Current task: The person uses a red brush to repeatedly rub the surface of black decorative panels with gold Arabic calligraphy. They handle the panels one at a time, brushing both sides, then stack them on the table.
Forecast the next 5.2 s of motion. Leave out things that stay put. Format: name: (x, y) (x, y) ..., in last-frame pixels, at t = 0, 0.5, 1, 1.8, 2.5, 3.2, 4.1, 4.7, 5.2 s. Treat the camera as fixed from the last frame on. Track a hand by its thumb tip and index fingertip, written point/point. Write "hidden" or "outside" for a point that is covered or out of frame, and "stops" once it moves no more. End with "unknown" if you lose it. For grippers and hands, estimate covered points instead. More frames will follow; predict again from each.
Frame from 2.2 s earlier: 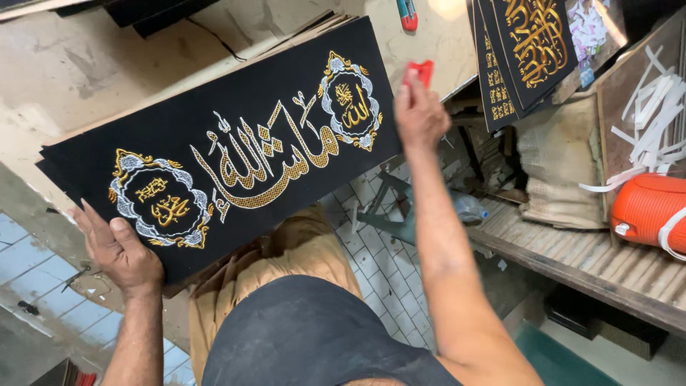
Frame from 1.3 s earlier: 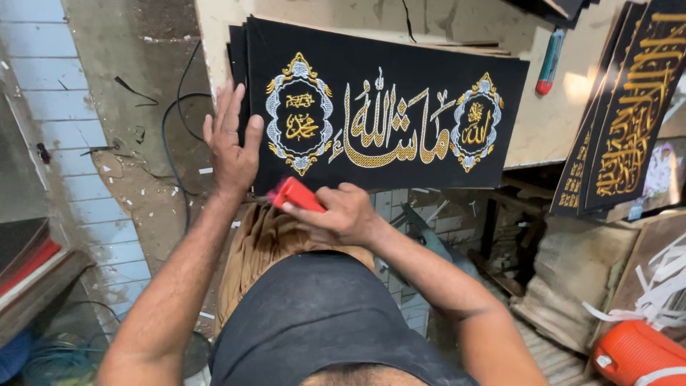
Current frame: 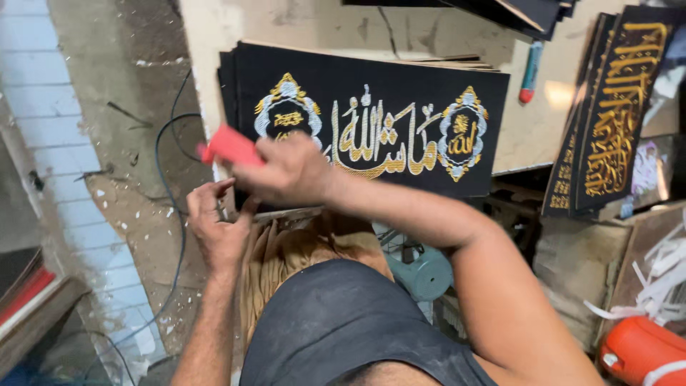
red brush: (233, 148) (515, 181) (381, 297) (459, 208) (503, 190) (407, 83) (124, 56) (255, 147) (280, 176)
black panel with dotted gold calligraphy: (375, 129) (353, 138) (447, 136) outside outside outside hidden hidden hidden
left hand: (242, 197)/(227, 183) (224, 184)/(216, 179) (327, 165)/(313, 144) (252, 126)/(220, 90) (247, 129)/(231, 97) (233, 123)/(216, 91) (236, 132)/(224, 101) stops
right hand: (247, 185)/(238, 170) (503, 183)/(515, 177) (379, 292)/(378, 291) (450, 212)/(462, 202) (487, 189)/(500, 184) (390, 103)/(407, 82) (119, 101)/(105, 60) (272, 181)/(253, 165) (278, 201)/(272, 179)

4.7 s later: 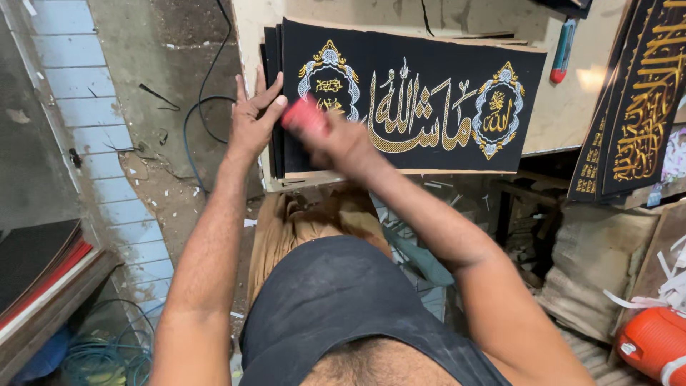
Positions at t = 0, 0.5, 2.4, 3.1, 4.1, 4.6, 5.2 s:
red brush: (304, 118) (327, 145) (460, 266) (490, 113) (375, 85) (539, 181) (287, 180)
left hand: (285, 104)/(281, 81) (284, 103)/(278, 79) outside (276, 78)/(269, 69) (280, 86)/(275, 75) (287, 88)/(281, 80) (299, 83)/(290, 76)
right hand: (317, 153)/(302, 135) (323, 171)/(321, 147) (462, 252)/(461, 247) (472, 128)/(486, 110) (371, 111)/(375, 90) (526, 174)/(536, 170) (299, 194)/(288, 186)

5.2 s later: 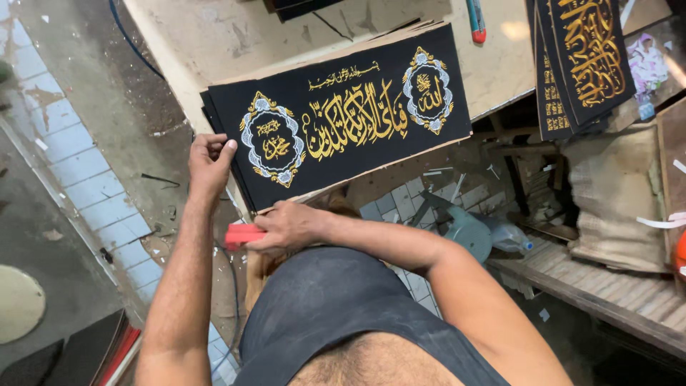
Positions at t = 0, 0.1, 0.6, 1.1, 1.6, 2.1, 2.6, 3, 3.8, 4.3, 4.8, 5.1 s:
red brush: (245, 236) (269, 196) (496, 161) (582, 141) (614, 130) (425, 76) (266, 101) (467, 20) (458, 85) (506, 59) (267, 216) (280, 165)
black panel with dense gold calligraphy: (348, 118) (348, 118) (366, 106) (519, 115) (584, 53) (573, 47) stops
left hand: (233, 144)/(224, 141) (227, 144)/(220, 144) (272, 145)/(245, 105) (508, 67)/(493, 29) (247, 161)/(232, 162) (237, 178)/(222, 163) (235, 163)/(217, 147) (235, 166)/(218, 150) (247, 168)/(232, 149) (250, 167)/(233, 151) (251, 156)/(235, 144) (272, 182)/(260, 178)
right hand: (263, 243)/(248, 241) (283, 220)/(267, 207) (486, 163)/(505, 154) (584, 154)/(574, 146) (620, 124)/(603, 129) (418, 91)/(444, 54) (282, 119)/(265, 96) (445, 37)/(456, 14) (446, 107)/(453, 86) (484, 79)/(494, 61) (293, 223)/(276, 225) (299, 176)/(285, 172)

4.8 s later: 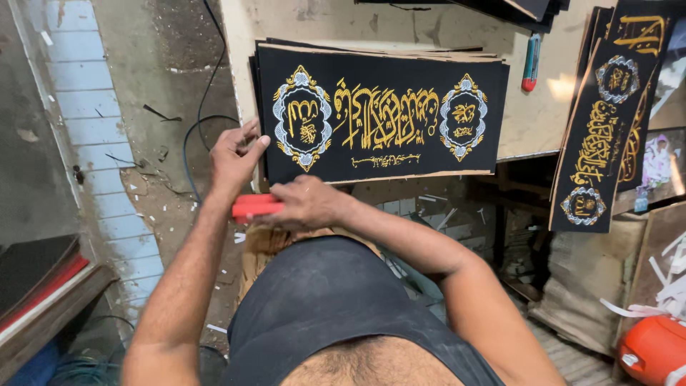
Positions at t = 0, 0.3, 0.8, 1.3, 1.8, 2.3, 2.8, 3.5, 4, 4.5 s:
red brush: (257, 207) (290, 162) (294, 101) (563, 235) (478, 175) (324, 94) (430, 93) (508, 156) (304, 189) (309, 196)
black panel with dense gold calligraphy: (383, 118) (383, 118) (380, 127) (464, 25) outside stops
left hand: (264, 140)/(253, 122) (274, 172)/(264, 163) (268, 183)/(262, 176) (241, 74)/(237, 37) (277, 100)/(243, 72) (260, 124)/(249, 99) (259, 128)/(250, 104) (259, 130)/(248, 106) (260, 132)/(250, 107) (269, 128)/(259, 104)
right hand: (280, 222)/(263, 218) (304, 180)/(292, 170) (305, 130)/(304, 106) (549, 243)/(563, 229) (457, 192)/(477, 170) (338, 120)/(333, 94) (419, 125)/(424, 114) (482, 170)/(500, 159) (321, 207)/(316, 193) (322, 214)/(314, 206)

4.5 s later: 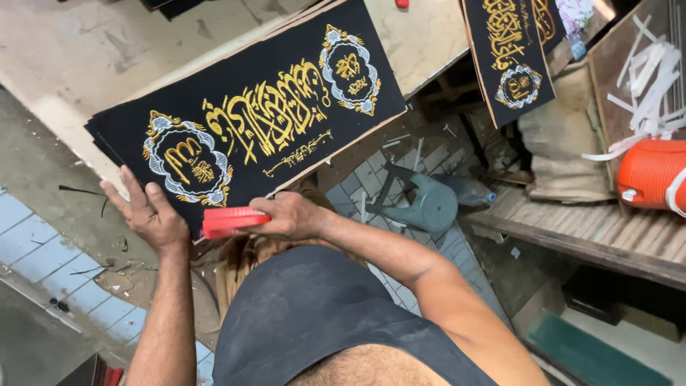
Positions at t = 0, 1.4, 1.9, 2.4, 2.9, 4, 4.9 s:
red brush: (234, 222) (240, 106) (239, 98) (242, 104) (258, 101) (255, 93) (263, 98)
left hand: (151, 183)/(125, 165) (264, 213)/(261, 210) (262, 198)/(255, 193) (260, 248)/(246, 258) (188, 233)/(191, 237) (173, 244)/(179, 241) (202, 268)/(187, 286)
right hand: (259, 229)/(244, 228) (264, 120)/(242, 104) (261, 113)/(240, 92) (262, 116)/(239, 98) (274, 113)/(251, 97) (274, 105)/(251, 86) (279, 110)/(269, 98)

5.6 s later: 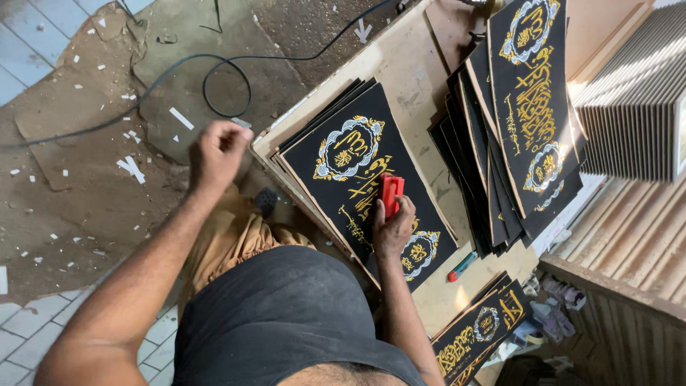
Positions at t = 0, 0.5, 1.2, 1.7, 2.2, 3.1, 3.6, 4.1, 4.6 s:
red brush: (391, 195) (375, 94) (482, 214) (406, 187) (384, 331) (344, 347) (427, 276) (413, 227) (397, 170)
black panel with dense gold calligraphy: (372, 202) (372, 202) (372, 202) (372, 202) (421, 195) (589, 138) stops
left hand: (249, 133)/(239, 131) (288, 154)/(281, 146) (292, 133)/(288, 127) (303, 105)/(299, 97) (322, 103)/(334, 105) (536, 147)/(514, 116) (370, 90)/(371, 77) (375, 83)/(377, 77) (371, 89)/(369, 82)
right hand: (379, 200)/(399, 192) (374, 104)/(381, 100) (469, 207)/(483, 199) (383, 201)/(406, 180) (374, 327)/(386, 326) (347, 334)/(359, 332) (415, 273)/(432, 271) (397, 227)/(417, 219) (382, 183)/(403, 165)

